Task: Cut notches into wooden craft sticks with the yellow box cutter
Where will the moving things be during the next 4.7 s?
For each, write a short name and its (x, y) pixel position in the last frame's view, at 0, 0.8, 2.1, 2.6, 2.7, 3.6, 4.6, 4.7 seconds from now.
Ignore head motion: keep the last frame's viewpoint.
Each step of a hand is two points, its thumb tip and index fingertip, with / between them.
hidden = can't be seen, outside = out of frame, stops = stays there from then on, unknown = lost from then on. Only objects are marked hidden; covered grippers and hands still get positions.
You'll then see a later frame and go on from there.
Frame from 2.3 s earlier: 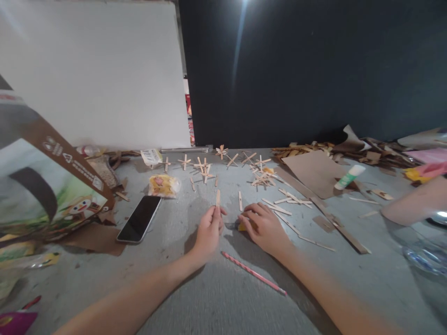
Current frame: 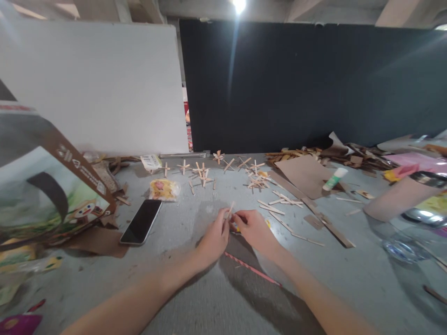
yellow box cutter: (244, 228) (244, 228) (244, 228) (244, 228) (244, 228) (244, 228) (263, 217) (267, 218)
wooden craft stick: (230, 210) (218, 202) (216, 208) (220, 212) stops
wooden craft stick: (233, 217) (238, 209) stops
wooden craft stick: hidden hidden (275, 203) (247, 217) (241, 219) (239, 225) (233, 231) (229, 231)
left hand: (232, 220)/(234, 213) (224, 206)/(218, 210) (211, 214)/(214, 206) (230, 215)/(234, 213) (238, 219)/(240, 217) (240, 220)/(232, 222) (231, 220)/(228, 220) (227, 219)/(222, 215)
right hand: (234, 215)/(234, 229) (239, 213)/(235, 206) (282, 200)/(282, 203) (257, 217)/(251, 216) (251, 223)/(243, 221) (256, 216)/(251, 219) (259, 221)/(260, 225) (247, 241)/(254, 246)

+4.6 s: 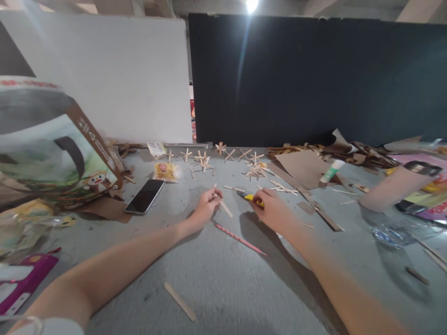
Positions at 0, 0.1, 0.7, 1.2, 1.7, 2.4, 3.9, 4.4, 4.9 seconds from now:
pink patterned pencil: (240, 239) (240, 239) (245, 247) (252, 204) (263, 211) (260, 216) stops
wooden craft stick: (226, 208) (222, 208) (228, 212) (232, 219) (228, 221) (229, 220) (229, 217) stops
left hand: (224, 198)/(221, 199) (221, 197)/(217, 194) (223, 201)/(221, 199) (231, 207)/(230, 200) (231, 227)/(231, 214) (232, 230)/(235, 214) (230, 229)/(232, 208) stops
right hand: (252, 203)/(252, 206) (238, 218)/(243, 223) (242, 231)/(236, 235) (247, 200)/(246, 198) (240, 200)/(239, 212) (233, 218)/(241, 221) stops

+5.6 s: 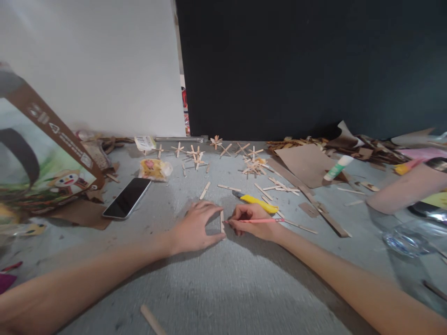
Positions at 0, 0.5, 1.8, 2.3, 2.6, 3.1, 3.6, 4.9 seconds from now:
left hand: (224, 236)/(226, 211) (223, 236)/(226, 211) (224, 236)/(227, 212) (223, 236)/(225, 211) (223, 236)/(225, 211) (223, 236)/(225, 211) (222, 233)/(221, 222) (219, 231)/(220, 223)
right hand: (225, 224)/(237, 226) (224, 225)/(237, 227) (224, 226)/(238, 226) (224, 226)/(237, 226) (224, 225)/(237, 226) (224, 227)/(237, 226) (231, 211)/(240, 216) (226, 224)/(235, 224)

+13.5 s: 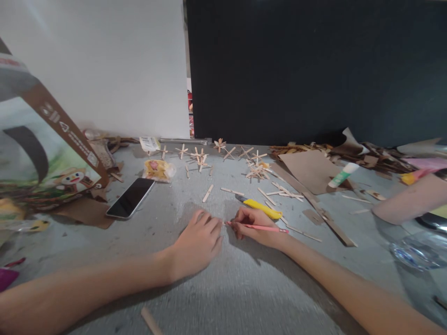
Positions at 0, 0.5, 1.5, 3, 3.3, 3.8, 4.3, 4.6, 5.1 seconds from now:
pink patterned pencil: (258, 227) (258, 228) (263, 222) (242, 243) (240, 242) (239, 238) stops
wooden craft stick: (224, 223) (224, 222) (232, 230) (225, 216) (225, 214) (226, 212) (222, 203) (228, 214) (228, 215)
left hand: (222, 236)/(223, 229) (222, 236)/(223, 229) (221, 233)/(228, 228) (232, 232)/(228, 208) (230, 229)/(228, 204) (230, 226)/(230, 202) (223, 213)/(223, 200) (220, 211)/(225, 214) (219, 213)/(226, 215)
right hand: (228, 227)/(239, 228) (229, 228)/(239, 229) (237, 210)/(243, 215) (234, 225)/(227, 219) (237, 219)/(227, 214) (253, 203)/(255, 202) (253, 202)/(248, 203) (253, 203)/(250, 197) (251, 204)/(249, 201)

